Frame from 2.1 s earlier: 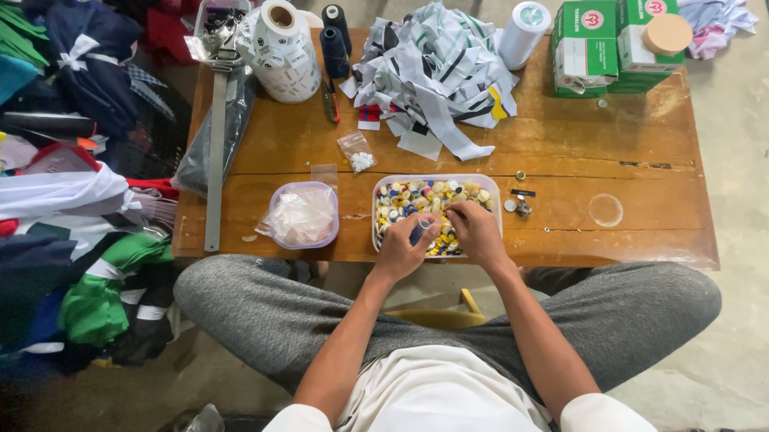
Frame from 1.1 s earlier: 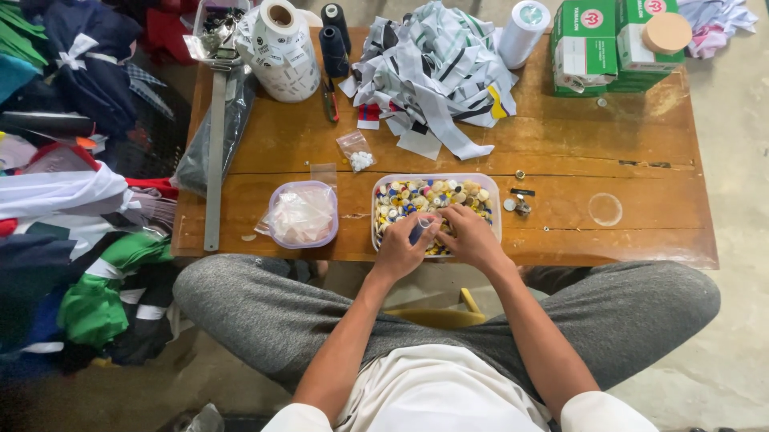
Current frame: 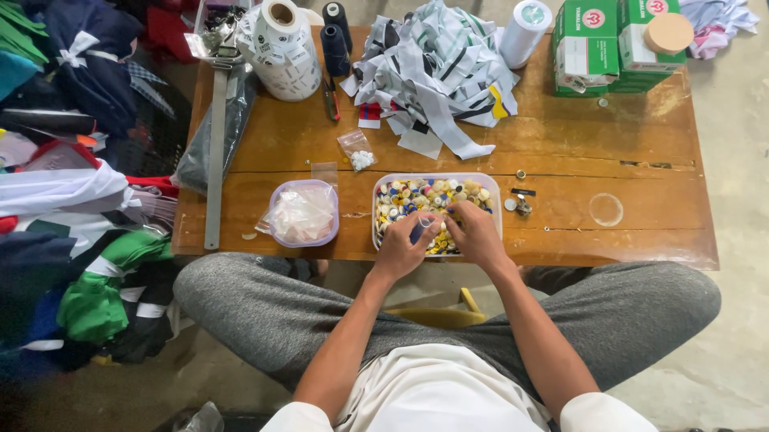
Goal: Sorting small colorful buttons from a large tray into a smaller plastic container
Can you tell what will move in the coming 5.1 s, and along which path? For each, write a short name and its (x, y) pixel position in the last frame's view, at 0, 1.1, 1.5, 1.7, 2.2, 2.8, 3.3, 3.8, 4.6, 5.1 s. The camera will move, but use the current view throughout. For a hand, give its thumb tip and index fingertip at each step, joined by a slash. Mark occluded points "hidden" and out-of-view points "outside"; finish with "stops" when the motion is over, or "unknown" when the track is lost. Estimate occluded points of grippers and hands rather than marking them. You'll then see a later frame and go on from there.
small clear plastic bag of blue buttons: (421, 228) (420, 228) (413, 223) (411, 221) (416, 211) (410, 209) (412, 213) (415, 223) stops
left hand: (442, 225)/(439, 222) (440, 225)/(437, 222) (430, 217)/(433, 214) (428, 216)/(430, 209) (432, 225)/(416, 194) (423, 219)/(413, 194) (425, 219)/(418, 198) (439, 225)/(426, 211) (446, 234)/(438, 214) (437, 225)/(433, 223)
right hand: (445, 219)/(448, 212) (448, 217)/(445, 211) (446, 217)/(451, 210) (450, 210)/(454, 203) (475, 209)/(465, 189) (476, 198)/(469, 189) (449, 215)/(443, 208) (451, 211)/(442, 205) (434, 221)/(429, 216) (441, 239)/(439, 212)

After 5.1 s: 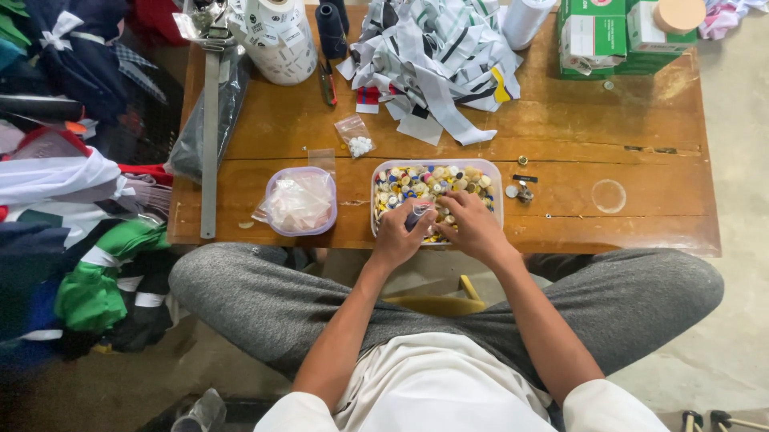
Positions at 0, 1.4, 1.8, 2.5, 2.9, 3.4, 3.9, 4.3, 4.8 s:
left hand: (437, 213)/(433, 211) (432, 215)/(424, 191) (432, 211)/(425, 189) (438, 218)/(428, 200) stops
right hand: (441, 227)/(439, 200) (454, 197)/(452, 185) (453, 198)/(449, 187) stops

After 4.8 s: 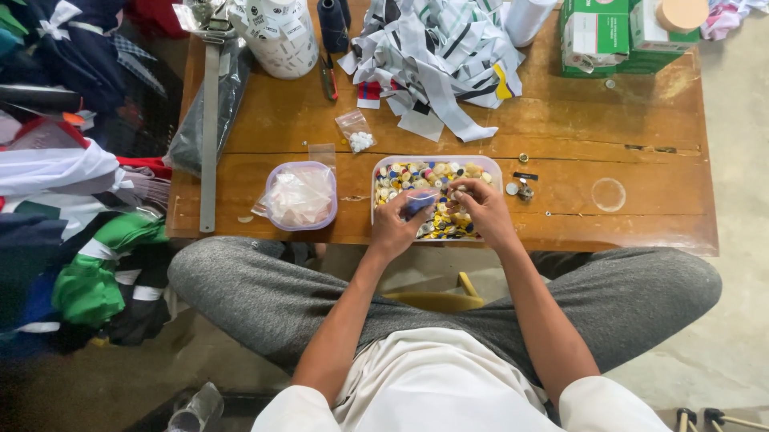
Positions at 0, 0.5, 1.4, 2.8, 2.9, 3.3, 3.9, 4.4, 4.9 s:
right hand: (452, 196)/(446, 183) (453, 194)/(448, 183) (452, 195)/(448, 182) (451, 194)/(448, 182) (451, 195)/(448, 183) (452, 194)/(448, 183) (451, 194)/(448, 182) (453, 194)/(449, 182) (466, 192)/(460, 174)

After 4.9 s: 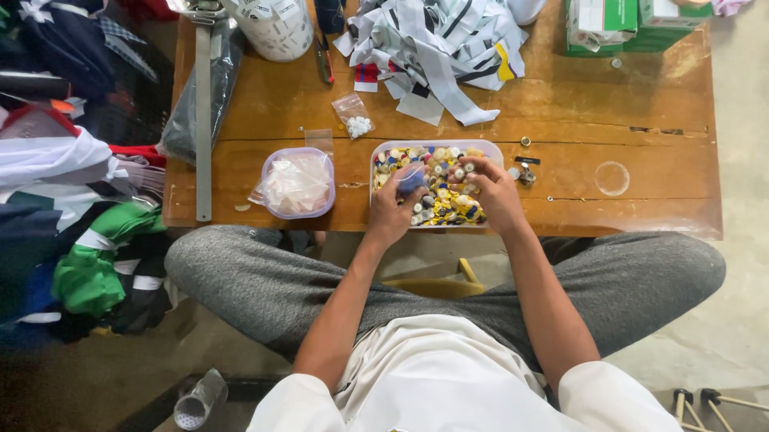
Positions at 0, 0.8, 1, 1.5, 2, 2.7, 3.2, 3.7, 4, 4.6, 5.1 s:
small clear plastic bag of blue buttons: (411, 180) (406, 176) (406, 177) (406, 188) (408, 189) (405, 185) (403, 185) (405, 184) (405, 184) (418, 190) (427, 198)
left hand: (424, 190)/(419, 170) (415, 183)/(408, 162) (412, 183)/(409, 164) (426, 181)/(418, 178) (428, 183)/(424, 182) (421, 176)/(419, 177) (421, 175)/(419, 177) (420, 175)/(419, 177) (420, 175)/(420, 178) (439, 186)/(434, 183) (449, 200)/(443, 190)
right hand: (466, 178)/(460, 159) (446, 191)/(441, 182) (444, 195)/(442, 188) (466, 164)/(462, 161) (456, 165)/(456, 168) (451, 183)/(446, 170) (466, 160)/(454, 144) (460, 168)/(453, 154) (450, 178)/(449, 167) (460, 186)/(452, 172) (447, 186)/(442, 178)

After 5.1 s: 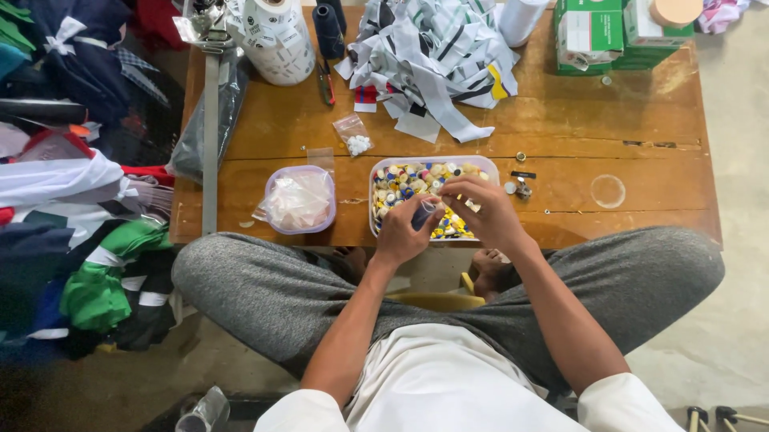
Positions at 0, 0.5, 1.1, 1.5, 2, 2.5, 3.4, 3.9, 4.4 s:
small clear plastic bag of blue buttons: (424, 212) (420, 208) (419, 208) (418, 208) (415, 206) stops
left hand: (446, 214)/(440, 204) (438, 203)/(434, 201) (438, 203)/(432, 203) (437, 202)/(432, 204) (433, 199)/(431, 199) (429, 197)/(430, 198) stops
right hand: (443, 200)/(438, 193) (447, 229)/(443, 206) (445, 197)/(444, 191) (450, 186)/(442, 195) (455, 195)/(446, 186) (470, 186)/(456, 165) (462, 178)/(451, 172) (462, 222)/(460, 211) (461, 193)/(452, 184)

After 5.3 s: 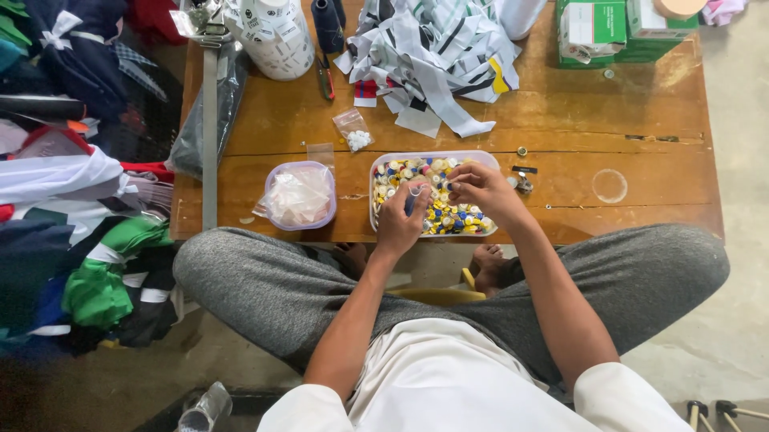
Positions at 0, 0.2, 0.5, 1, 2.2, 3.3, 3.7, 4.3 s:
small clear plastic bag of blue buttons: (412, 197) (412, 198) (413, 198) (413, 200) (425, 206) (423, 201) (417, 194) (412, 190)
left hand: (427, 190)/(428, 188) (426, 189)/(428, 188) (426, 190)/(427, 189) (427, 190)/(428, 189) (439, 205)/(436, 199) (445, 202)/(439, 196) (432, 198)/(427, 181) (429, 192)/(421, 184)

